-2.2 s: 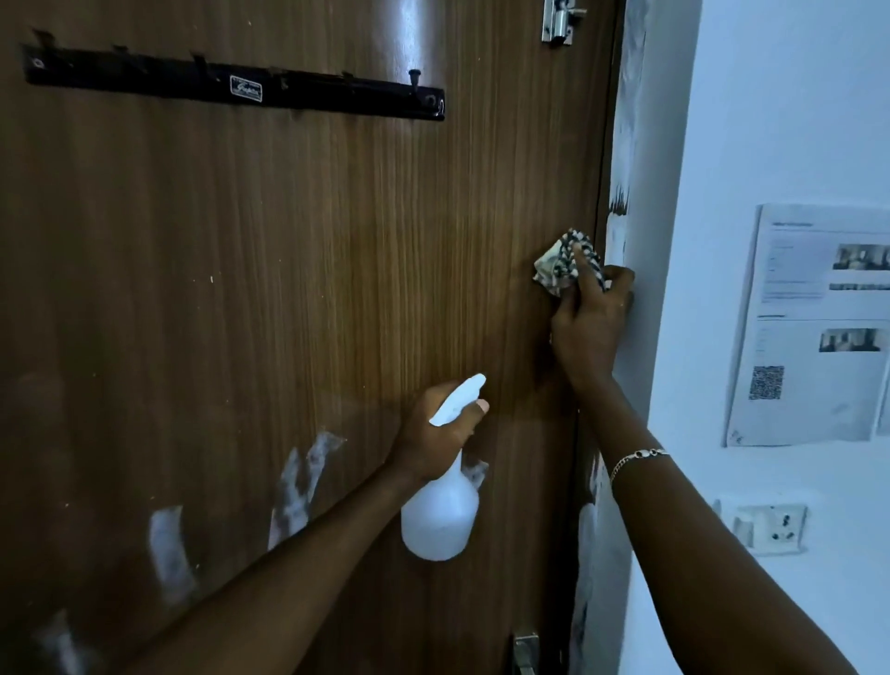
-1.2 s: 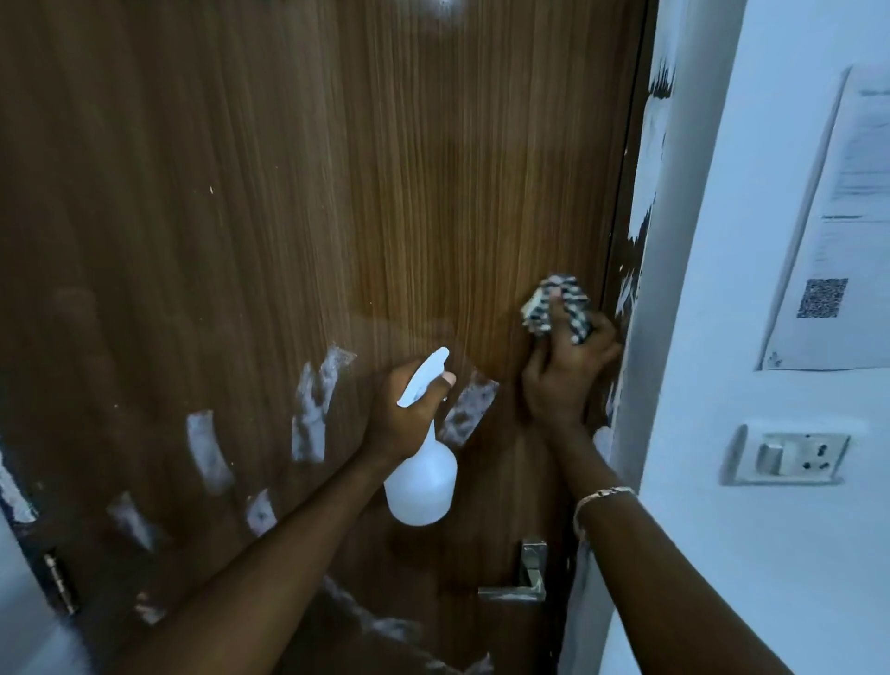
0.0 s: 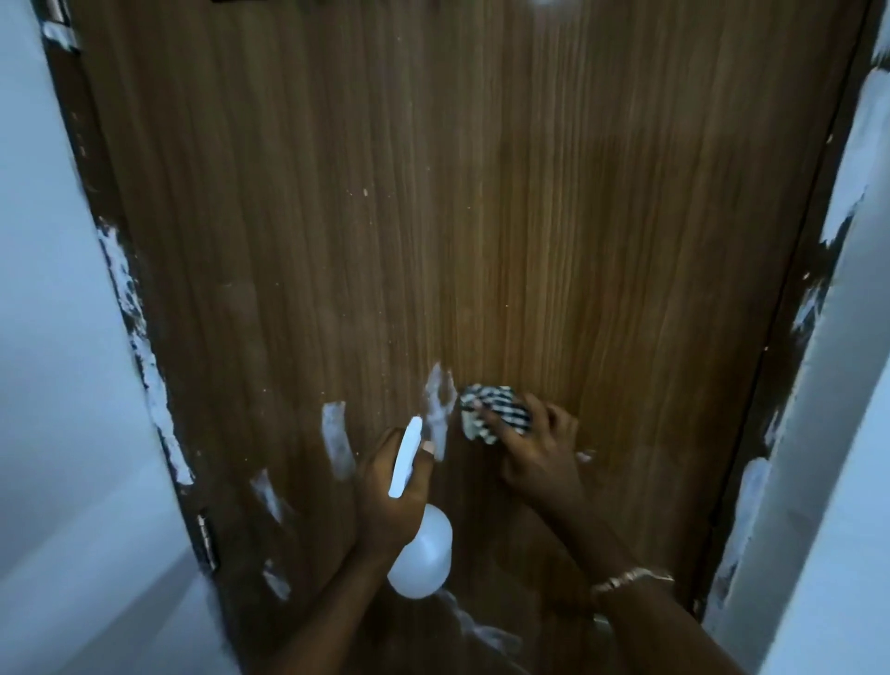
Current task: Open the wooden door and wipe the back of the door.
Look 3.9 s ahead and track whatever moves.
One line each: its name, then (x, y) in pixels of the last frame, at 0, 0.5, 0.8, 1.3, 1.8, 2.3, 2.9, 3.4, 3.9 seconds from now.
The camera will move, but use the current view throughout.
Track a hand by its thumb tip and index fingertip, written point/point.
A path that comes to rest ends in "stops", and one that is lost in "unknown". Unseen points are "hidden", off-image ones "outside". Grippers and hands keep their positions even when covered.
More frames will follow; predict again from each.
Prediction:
white spray bottle: (419, 529) (349, 545) (311, 534) (246, 539) (188, 527) (162, 512) (124, 537) (113, 552) (166, 599)
black and white checkered cloth: (494, 413) (439, 405) (395, 295) (297, 323) (226, 336) (191, 364) (151, 341) (147, 313) (263, 342)
left hand: (429, 443)/(421, 429) (363, 466)/(360, 456) (321, 456)/(310, 450) (259, 460)/(245, 446) (199, 446)/(193, 427) (167, 431)/(168, 414) (130, 449)/(137, 456) (112, 467)/(132, 468) (187, 507)/(190, 507)
right hand: (503, 450)/(487, 401) (442, 441)/(432, 394) (390, 342)/(394, 293) (306, 370)/(298, 324) (242, 372)/(226, 331) (221, 390)/(195, 353) (179, 375)/(148, 342) (170, 346)/(145, 306) (266, 378)/(255, 335)

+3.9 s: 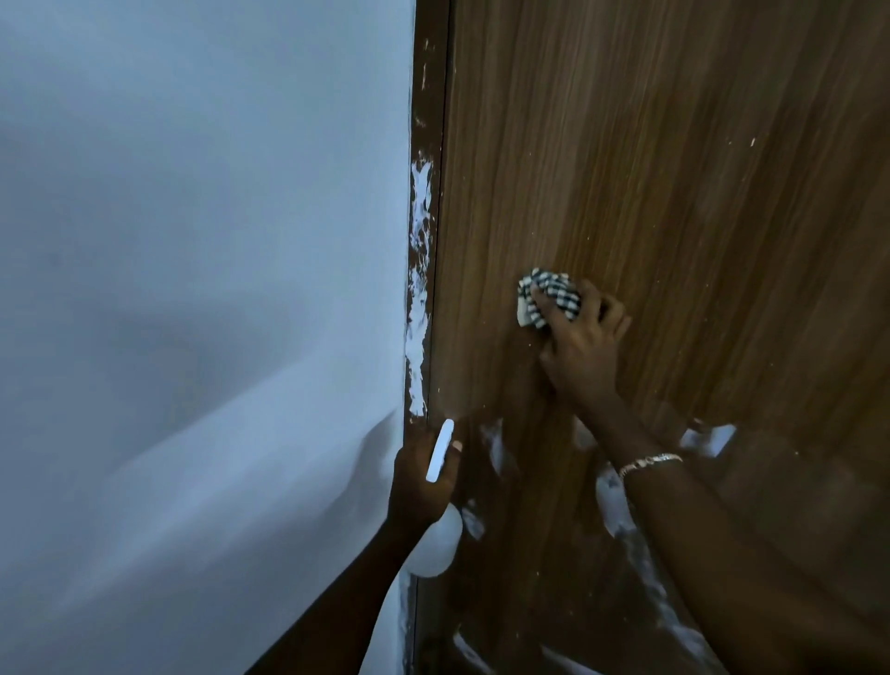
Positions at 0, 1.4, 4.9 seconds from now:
white spray bottle: (438, 520) (472, 531) hidden
black and white checkered cloth: (548, 298) (579, 454) hidden
left hand: (459, 443)/(447, 442) (499, 465)/(488, 443) unknown
right hand: (545, 335)/(541, 290) (583, 482)/(584, 446) unknown

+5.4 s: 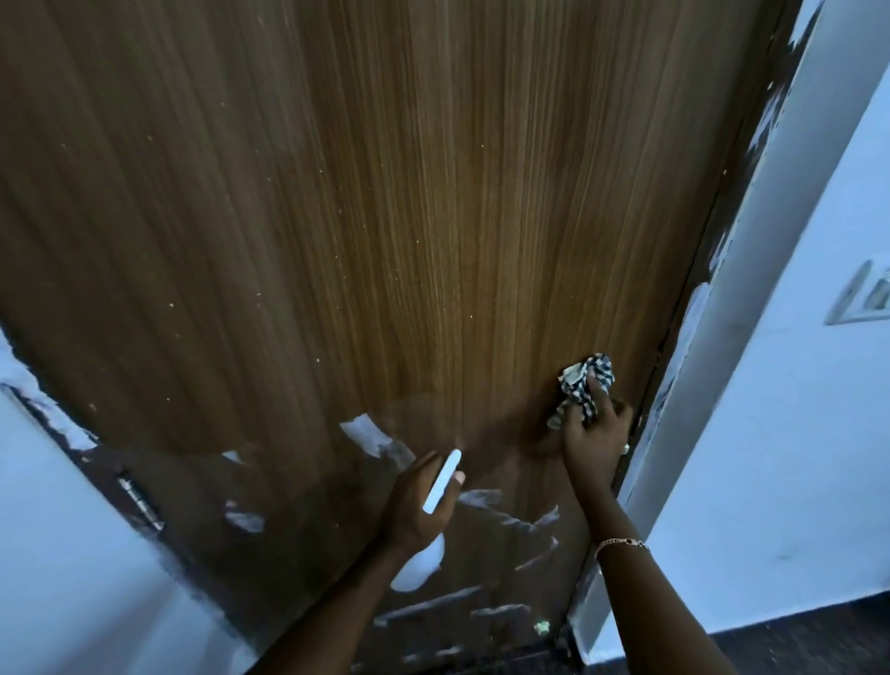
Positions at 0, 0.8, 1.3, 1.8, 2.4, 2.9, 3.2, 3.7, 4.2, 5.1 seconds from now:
white spray bottle: (423, 548) (342, 547) (319, 577) (265, 661) outside outside (224, 660) outside (242, 657) (315, 633)
black and white checkered cloth: (584, 385) (454, 432) (424, 434) (337, 408) (135, 422) (195, 482) (293, 495) (254, 541) (302, 550) (400, 517)
left hand: (460, 478)/(451, 477) (351, 488)/(330, 476) (321, 513)/(309, 498) (259, 571)/(253, 557) (168, 606)/(163, 606) (174, 602)/(174, 592) (207, 581)/(201, 573) (187, 595)/(186, 593) (233, 584)/(226, 578) (322, 563)/(315, 546)
right hand: (576, 401)/(591, 375) (457, 448)/(459, 420) (419, 456)/(426, 428) (344, 434)/(346, 402) (171, 456)/(137, 421) (210, 525)/(207, 484) (313, 510)/(297, 488) (272, 550)/(264, 542) (316, 556)/(306, 549) (422, 531)/(401, 513)

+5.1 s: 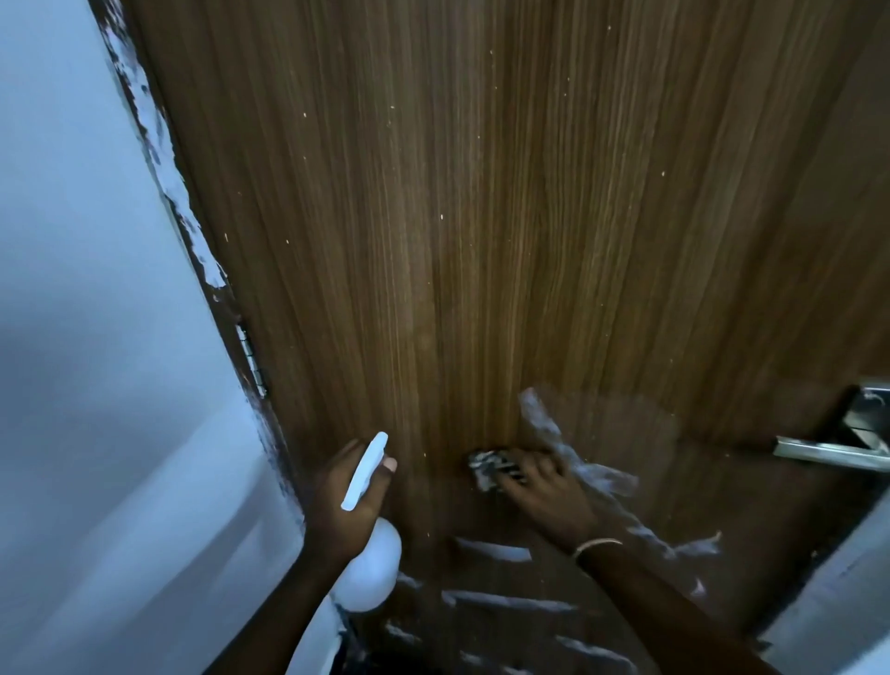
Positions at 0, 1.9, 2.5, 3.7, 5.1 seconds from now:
white spray bottle: (370, 544) (606, 496) (674, 546) (667, 447) (747, 439)
black and white checkered cloth: (495, 469) (758, 497) (879, 435) outside (843, 413)
left hand: (395, 470)/(392, 450) (659, 430)/(643, 407) (763, 477)/(746, 470) (745, 380)/(718, 367) (813, 360)/(813, 347)
right hand: (518, 495)/(497, 462) (769, 492)/(782, 492) (888, 450)/outside outside (889, 384)/(887, 389)

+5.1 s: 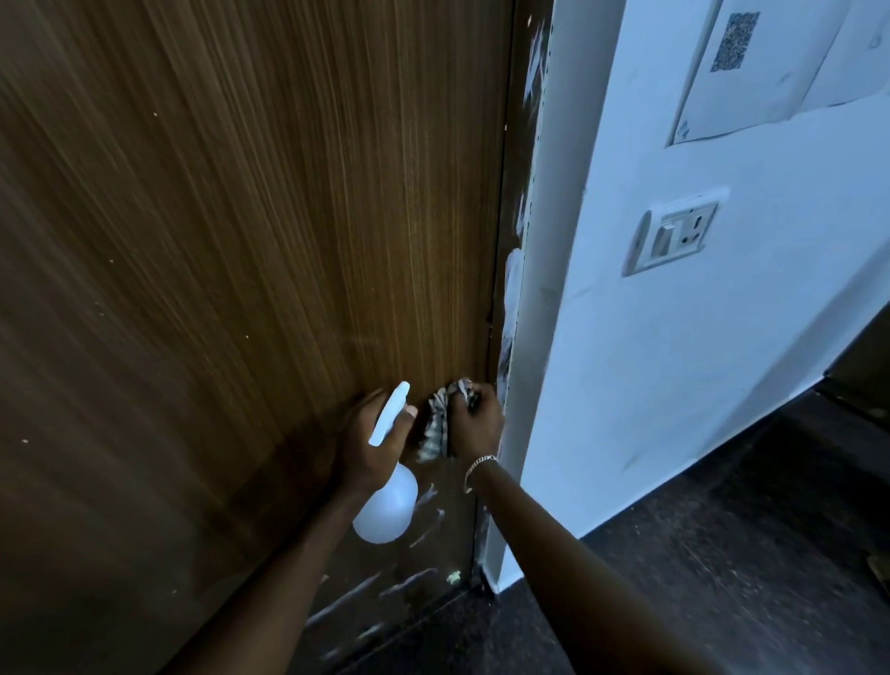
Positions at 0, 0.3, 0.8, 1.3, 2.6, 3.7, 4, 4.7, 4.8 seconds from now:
white spray bottle: (388, 486) (387, 486) (367, 478) (378, 473) (358, 495) (345, 537) (364, 561) (394, 599) (387, 600)
black and white checkered cloth: (445, 415) (475, 396) (486, 389) (415, 460) (476, 399) (434, 465) (437, 468) (428, 462) (431, 481)
left hand: (410, 409)/(408, 401) (409, 406)/(403, 395) (392, 398)/(378, 395) (401, 400)/(395, 412) (387, 405)/(387, 399) (362, 461)/(360, 451) unknown
right hand: (458, 389)/(460, 388) (483, 391)/(484, 366) (480, 391)/(492, 377) (430, 453)/(433, 445) (478, 379)/(487, 378) (449, 447)/(457, 440) (447, 457)/(454, 452) (428, 479)/(430, 466) (435, 491)/(431, 480)

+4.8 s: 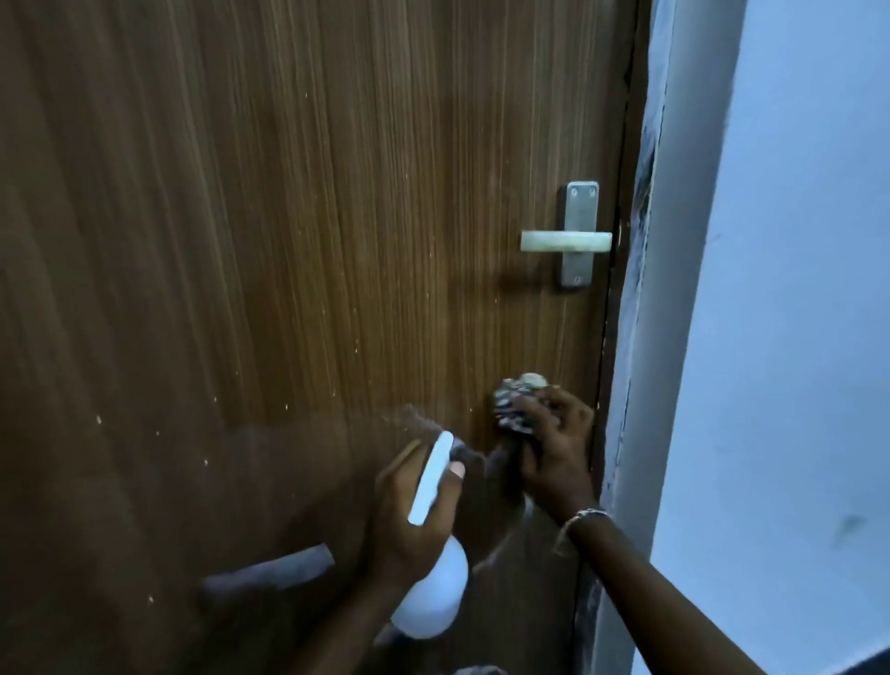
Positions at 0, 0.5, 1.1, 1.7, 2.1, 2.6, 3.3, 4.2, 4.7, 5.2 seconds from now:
white spray bottle: (432, 564) (384, 615) outside outside outside outside outside outside outside outside
black and white checkered cloth: (520, 402) (529, 424) (489, 337) (267, 497) (146, 497) (113, 544) (70, 460) outside outside outside
left hand: (459, 460)/(455, 456) (401, 492)/(402, 520) (361, 552)/(354, 559) (194, 595)/(191, 585) (127, 596)/(131, 602) (36, 615)/(15, 594) outside outside outside outside
right hand: (525, 432)/(522, 390) (523, 459)/(528, 418) (467, 365)/(498, 321) (295, 548)/(268, 487) (185, 552)/(150, 502) (143, 608)/(96, 566) (92, 512)/(68, 448) outside outside outside

